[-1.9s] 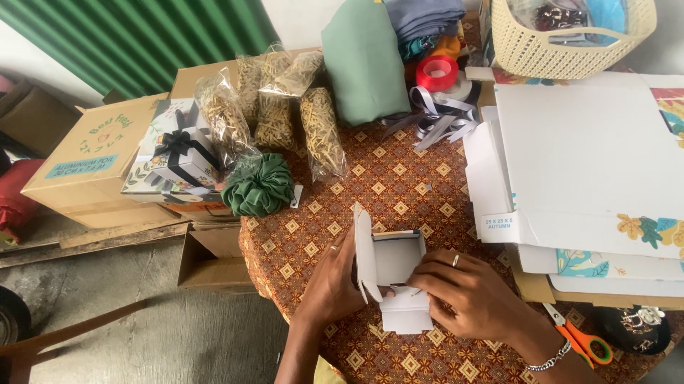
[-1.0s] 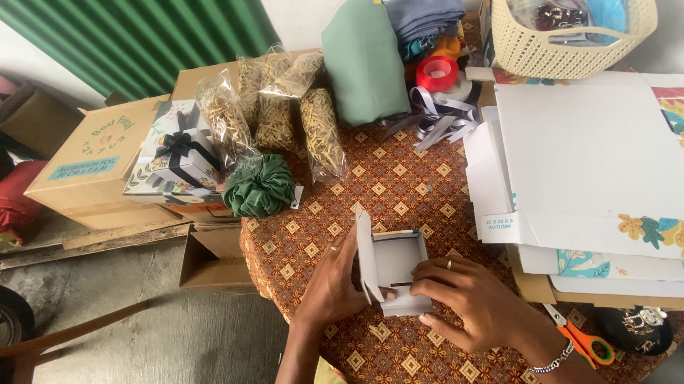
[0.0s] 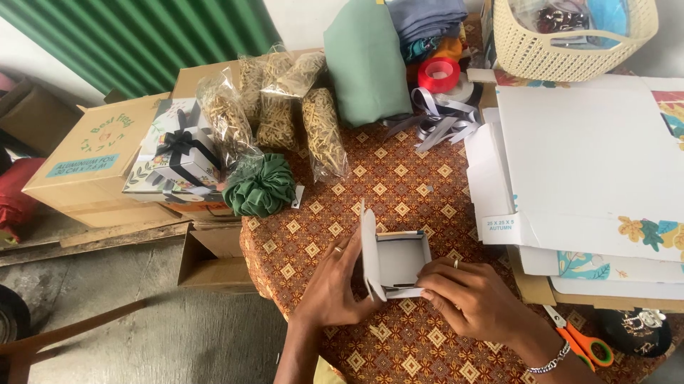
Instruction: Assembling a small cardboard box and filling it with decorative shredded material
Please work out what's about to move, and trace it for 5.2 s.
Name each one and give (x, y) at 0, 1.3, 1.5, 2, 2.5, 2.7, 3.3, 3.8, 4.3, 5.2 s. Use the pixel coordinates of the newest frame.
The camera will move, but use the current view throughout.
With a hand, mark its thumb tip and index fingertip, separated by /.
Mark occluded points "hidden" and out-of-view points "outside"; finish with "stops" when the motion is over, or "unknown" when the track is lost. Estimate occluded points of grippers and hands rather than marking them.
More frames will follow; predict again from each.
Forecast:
left hand: (382, 295)/(366, 222) (392, 291)/(368, 219) (391, 296)/(364, 218) (384, 290)/(361, 218) (374, 286)/(358, 219) (372, 285)/(359, 215) (370, 287)/(358, 213) (380, 288)/(360, 215) (378, 291)/(359, 215) (385, 296)/(367, 222)
right hand: (424, 292)/(420, 288) (423, 282)/(419, 261) (423, 281)/(417, 257) (424, 281)/(421, 258) (417, 284)/(422, 275) (415, 288)/(419, 277) (408, 297)/(414, 282) (407, 293)/(415, 284) (406, 298)/(414, 285) (411, 300)/(396, 279)

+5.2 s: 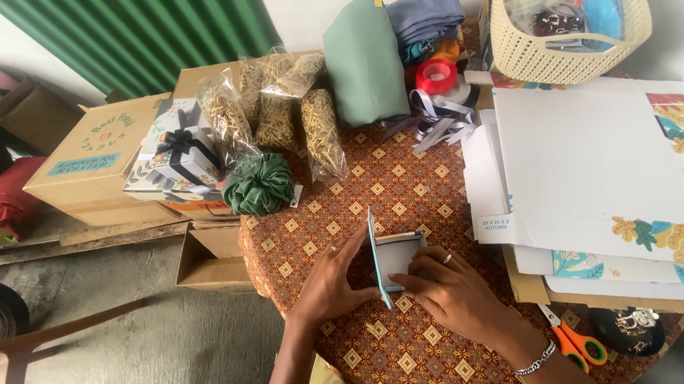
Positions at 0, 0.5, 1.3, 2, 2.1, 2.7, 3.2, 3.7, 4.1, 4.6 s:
small white cardboard box: (397, 261) (400, 258) (398, 263) (386, 271) (387, 270) (388, 258) (388, 252) (389, 249) (402, 237) (405, 232)
clear plastic bag of shredded paper: (226, 119) (226, 119) (226, 119) (226, 119) (226, 119) (226, 119) (231, 129) (269, 144) (304, 175) (336, 217)
left hand: (382, 294)/(365, 220) (394, 303)/(372, 226) (371, 262)/(367, 224) (370, 262)/(352, 213) (371, 262)/(350, 212) (313, 226)/(314, 215) (276, 187)/(260, 167) (313, 206)/(303, 181) (326, 232)/(341, 222) (366, 276)/(368, 280)
right hand: (407, 298)/(392, 277) (408, 293)/(395, 270) (388, 326)/(378, 279) (387, 324)/(377, 270) (387, 325)/(378, 272) (394, 316)/(385, 274) (394, 310)/(390, 274) (396, 299)/(393, 270) (401, 291)/(404, 266) (409, 286)/(404, 263)

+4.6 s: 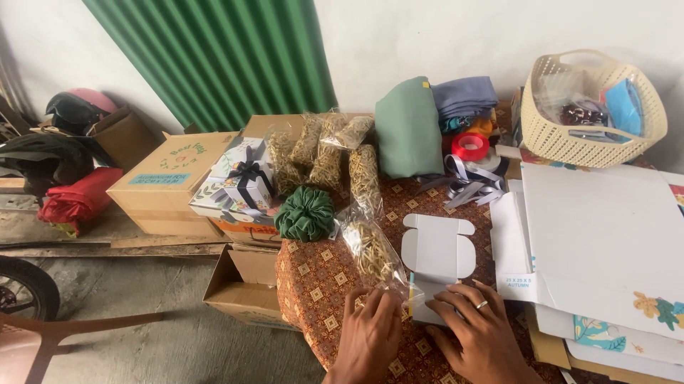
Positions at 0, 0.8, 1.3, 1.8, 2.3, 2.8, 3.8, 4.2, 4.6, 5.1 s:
clear plastic bag of shredded paper: (372, 253) (395, 273) (407, 292) (393, 275) (373, 270) (394, 289) (415, 319) (415, 318) (405, 310) (400, 309)
left hand: (394, 310)/(395, 314) (450, 343)/(436, 305) (390, 308)/(396, 326) (394, 303)/(396, 311) (382, 302)/(375, 305) (421, 328)/(403, 308) (411, 321)/(397, 291) (381, 313)/(382, 314) (365, 299)/(377, 292) (400, 314)/(381, 315)
right hand: (434, 326)/(430, 303) (466, 322)/(442, 310) (451, 308)/(471, 324) (440, 324)/(452, 319) (459, 324)/(453, 307) (454, 322)/(447, 305) (436, 336)/(439, 312) (445, 327)/(453, 308) (454, 324)/(454, 308) (445, 330)/(439, 316)

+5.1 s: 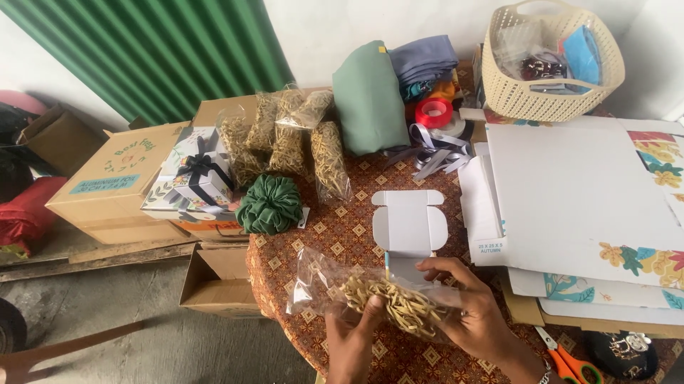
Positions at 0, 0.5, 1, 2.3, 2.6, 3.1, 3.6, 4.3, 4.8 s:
clear plastic bag of shredded paper: (376, 295) (362, 291) (354, 287) (349, 287) (322, 279) (317, 277) (334, 274) (333, 280) (264, 282)
clump of tan shredded paper: hidden hidden hidden (430, 315) (425, 302) (420, 288) (423, 298) (427, 289) (432, 270)
left hand: (378, 298)/(361, 300) (350, 288)/(351, 300) (352, 287)/(352, 275) (372, 290)/(359, 284) (337, 274)/(330, 282) (330, 272)/(331, 265) (361, 274)/(352, 270) (351, 281)/(347, 285) (276, 273)/(271, 263)
right hand: (424, 309)/(416, 297) (436, 308)/(424, 302) (422, 316)/(417, 277) (420, 314)/(408, 297) (427, 306)/(416, 289) (432, 292)/(426, 277) (413, 297)/(412, 264) (424, 284)/(427, 261) (447, 268)/(447, 252)

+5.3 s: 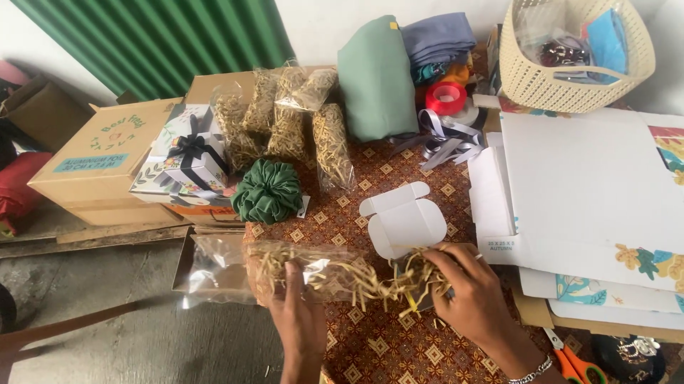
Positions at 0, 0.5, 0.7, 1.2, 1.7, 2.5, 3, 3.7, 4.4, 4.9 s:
clear plastic bag of shredded paper: (276, 270) (326, 264) (336, 266) (305, 264) (327, 268) (333, 269) (333, 271) (330, 273) (296, 271) (332, 273)
left hand: (293, 270)/(292, 266) (336, 260)/(323, 257) (349, 260)/(356, 254) (321, 258)/(319, 257) (342, 266)/(343, 265) (351, 266)/(350, 259) (352, 268)/(351, 264) (348, 268)/(349, 258) (309, 262)/(318, 255) (334, 266)/(341, 259)
right hand: (431, 281)/(429, 252) (410, 317)/(418, 260) (404, 300)/(415, 267) (413, 283)/(414, 270) (420, 274)/(420, 255) (412, 282)/(411, 271) (418, 281)/(413, 266) (419, 278)/(414, 252) (425, 269)/(417, 258) (412, 305)/(422, 271)

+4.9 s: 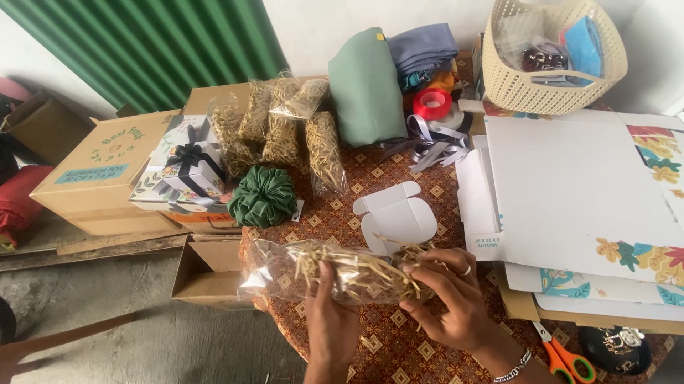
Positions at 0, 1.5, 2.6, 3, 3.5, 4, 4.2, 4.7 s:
clear plastic bag of shredded paper: (326, 273) (342, 274) (342, 272) (299, 231) (292, 168) (298, 170) stops
clump of tan shredded paper: (413, 270) (428, 266) (428, 266) (428, 266) (428, 266) (427, 274) (425, 276) (403, 280)
left hand: (328, 267)/(334, 260) (359, 274)/(358, 257) (397, 290)/(387, 269) (347, 254)/(339, 245) (303, 195)/(263, 163) (415, 308)/(415, 231) (422, 305)/(418, 244) (395, 280)/(395, 272)
right hand: (403, 302)/(412, 269) (441, 320)/(415, 282) (420, 343)/(405, 284) (426, 318)/(408, 274) (448, 270)/(435, 243) (436, 288)/(429, 245) (432, 282)/(423, 250) (412, 295)/(409, 283)

